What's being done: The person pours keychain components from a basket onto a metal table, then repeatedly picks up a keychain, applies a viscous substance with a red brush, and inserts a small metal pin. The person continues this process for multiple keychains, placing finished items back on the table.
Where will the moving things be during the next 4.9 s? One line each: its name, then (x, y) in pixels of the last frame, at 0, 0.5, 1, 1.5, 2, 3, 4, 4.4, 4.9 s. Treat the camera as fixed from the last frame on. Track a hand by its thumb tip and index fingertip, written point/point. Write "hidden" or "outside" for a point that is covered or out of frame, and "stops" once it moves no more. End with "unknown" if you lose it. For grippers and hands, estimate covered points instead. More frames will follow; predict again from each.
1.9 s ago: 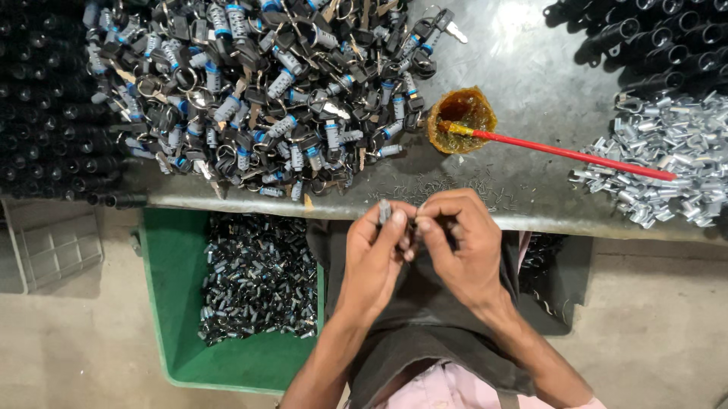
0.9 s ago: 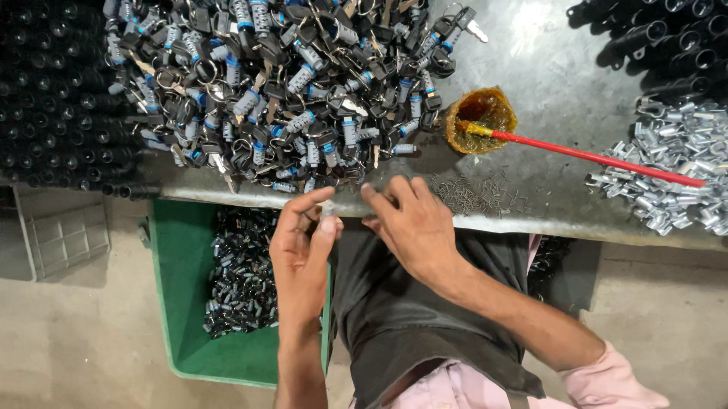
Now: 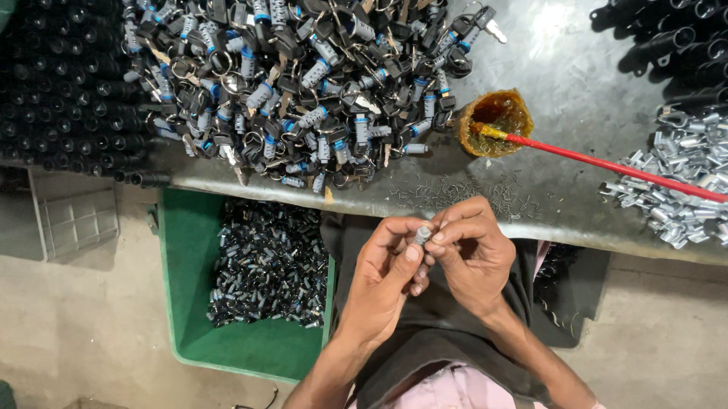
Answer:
red-handled brush: (598, 162) (598, 162) (621, 169) (611, 171) (611, 171) (611, 171) (611, 171) (614, 166) (619, 180)
grey lock cylinder with keys: (422, 236) (437, 237) (453, 171) (380, 254) hidden hidden hidden hidden hidden
grey lock cylinder with keys: (415, 149) (415, 149) (415, 149) (415, 149) (388, 171) (330, 217) (423, 229) (435, 209) (452, 170)
left hand: (415, 249)/(422, 232) (424, 246)/(431, 226) (433, 181)/(446, 176) (382, 249)/(391, 233) (411, 142)/(403, 149) (331, 227)/(338, 204) (415, 240)/(423, 225) (416, 224)/(421, 208) (431, 181)/(446, 176)
right hand: (429, 247)/(441, 239) (520, 221)/(540, 170) (617, 161)/(616, 156) (524, 213)/(521, 190) (406, 206)/(406, 186) (379, 223)/(375, 202) (435, 243)/(444, 230) (562, 183)/(592, 151) (611, 171)/(609, 169)

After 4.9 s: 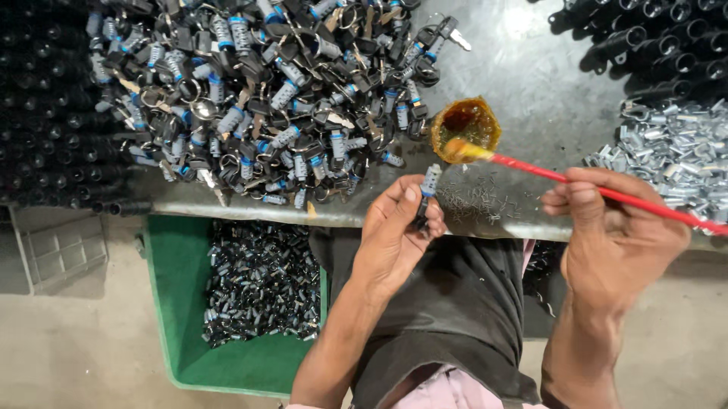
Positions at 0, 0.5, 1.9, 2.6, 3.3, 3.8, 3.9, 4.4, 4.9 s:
red-handled brush: (589, 187) (581, 167) (581, 167) (581, 167) (597, 192) (582, 168) stops
grey lock cylinder with keys: (392, 159) (392, 159) (403, 238) (424, 244) (435, 190) hidden hidden hidden hidden
grey lock cylinder with keys: (403, 116) (403, 116) (403, 116) (403, 116) (403, 116) (403, 116) (403, 116) (410, 167) (417, 218)
left hand: (411, 193)/(425, 187) (286, 256)/(273, 264) (387, 242)/(402, 231) (407, 251)/(420, 236) (413, 201)/(430, 195) (294, 252)/(282, 254) (351, 213)/(343, 210) (412, 91)/(402, 94) (408, 227)/(413, 202)
right hand: (582, 178)/(580, 175) (410, 247)/(406, 218) (413, 251)/(423, 243) (487, 219)/(522, 169) (574, 172)/(578, 164) (401, 214)/(401, 184) (390, 203)/(392, 179) (363, 229)/(364, 221) (435, 232)/(445, 225)

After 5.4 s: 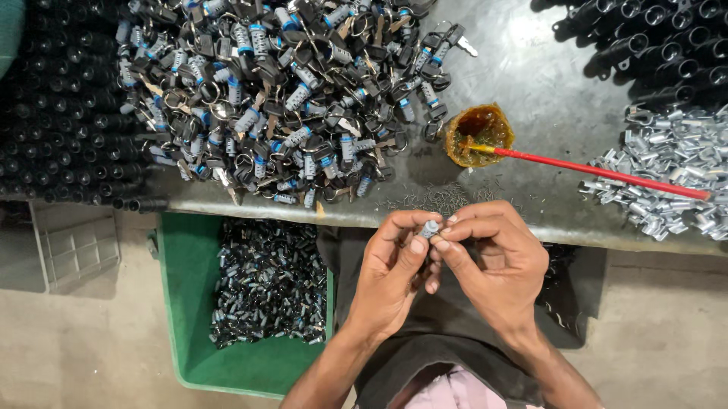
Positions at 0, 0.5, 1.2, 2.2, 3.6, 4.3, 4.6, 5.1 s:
red-handled brush: (586, 169) (586, 169) (615, 184) (561, 197) stops
grey lock cylinder with keys: (429, 231) (438, 238) (446, 170) hidden hidden hidden hidden hidden
grey lock cylinder with keys: (364, 184) (364, 184) (364, 184) (364, 184) (364, 184) (353, 212) (387, 226) (402, 234)
left hand: (421, 239)/(430, 221) (427, 244)/(441, 227) (422, 185)/(435, 180) (407, 102)/(419, 86) (310, 275)/(303, 265) (355, 210)/(343, 201) (383, 239)/(391, 217) (395, 244)/(403, 230)
right hand: (445, 241)/(452, 233) (448, 249)/(463, 231) (598, 174)/(601, 165) (412, 245)/(408, 223) (386, 233)/(376, 224) (419, 223)/(425, 215) (409, 245)/(415, 237) (417, 249)/(423, 239)

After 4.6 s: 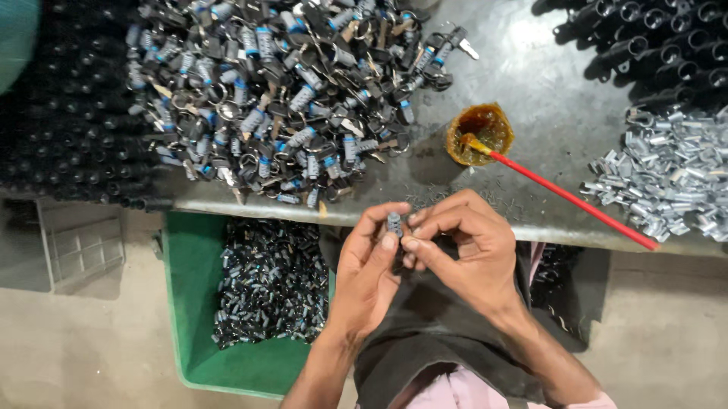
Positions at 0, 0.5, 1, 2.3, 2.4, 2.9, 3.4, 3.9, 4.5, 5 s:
grey lock cylinder with keys: (395, 224) (409, 232) (431, 222) hidden hidden hidden hidden hidden hidden hidden
grey lock cylinder with keys: (366, 145) (366, 145) (366, 145) (366, 145) (366, 145) (375, 145) (388, 233) (406, 202) (415, 219) (427, 231)
left hand: (390, 236)/(399, 215) (402, 242)/(410, 228) (416, 233)/(422, 220) (317, 257)/(301, 262) (345, 239)/(327, 234) (371, 147)/(362, 149) (410, 237)/(412, 231) (420, 201)/(409, 203) (415, 230)/(421, 214) (422, 239)/(435, 222)
right hand: (416, 242)/(422, 234) (424, 246)/(429, 237) (527, 204)/(556, 175) (433, 242)/(429, 218) (419, 228)/(418, 202) (378, 232)/(370, 205) (424, 248)/(431, 239) (432, 219)/(435, 215) (431, 231)/(439, 223) (437, 240)/(455, 220)

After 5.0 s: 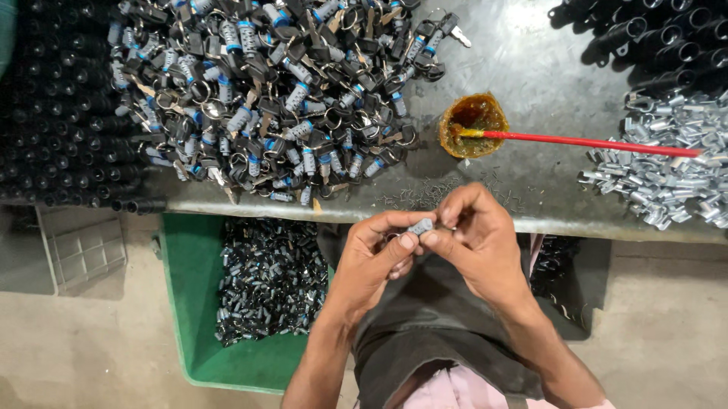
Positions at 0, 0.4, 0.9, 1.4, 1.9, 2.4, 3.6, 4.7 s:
red-handled brush: (574, 141) (560, 149) (587, 171) (577, 169) (577, 169) (577, 169) (577, 169) (604, 175)
grey lock cylinder with keys: (420, 228) (429, 195) (430, 185) hidden hidden hidden hidden hidden
grey lock cylinder with keys: (374, 167) (374, 167) (374, 167) (347, 190) (315, 217) (345, 239) (408, 229) (438, 174)
left hand: (414, 237)/(428, 219) (411, 204)/(417, 198) (404, 184)/(426, 178) (376, 177)/(363, 171) (319, 217)/(326, 214) (352, 245)/(367, 230) (395, 243)/(405, 225) (419, 187)/(434, 182)
right hand: (430, 238)/(447, 216) (549, 156)/(561, 141) (575, 171)/(576, 161) (388, 230)/(380, 207) (383, 237)/(372, 213) (387, 238)/(385, 228) (505, 201)/(526, 166) (603, 173)/(593, 171)

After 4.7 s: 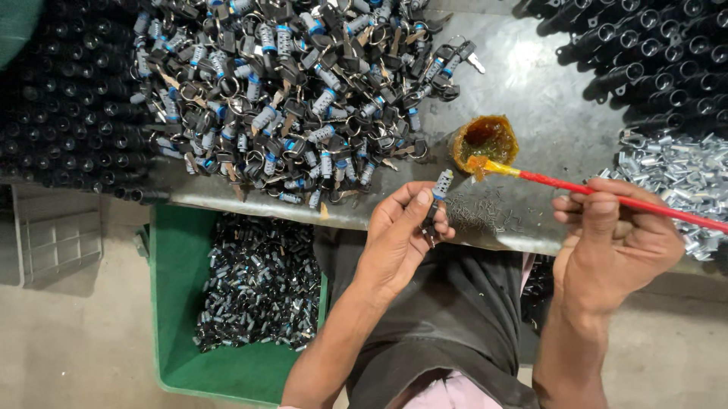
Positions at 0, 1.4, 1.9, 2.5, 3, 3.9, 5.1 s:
red-handled brush: (601, 195) (585, 166) (585, 166) (585, 166) (585, 166) (585, 166) (576, 186)
grey lock cylinder with keys: (366, 174) hidden hidden (344, 197) (403, 231) (416, 245) (429, 177)
left hand: (424, 196)/(437, 193) (367, 174)/(362, 169) (361, 171)/(362, 171) (335, 179)/(355, 177) (395, 234)/(418, 219) (410, 252)/(421, 238) (415, 183)/(428, 179)
right hand: (599, 194)/(589, 192) (394, 239)/(395, 233) (436, 224)/(443, 223) (438, 235)/(447, 230) (423, 252)/(434, 245) (429, 258)/(438, 249) (567, 180)/(565, 179)

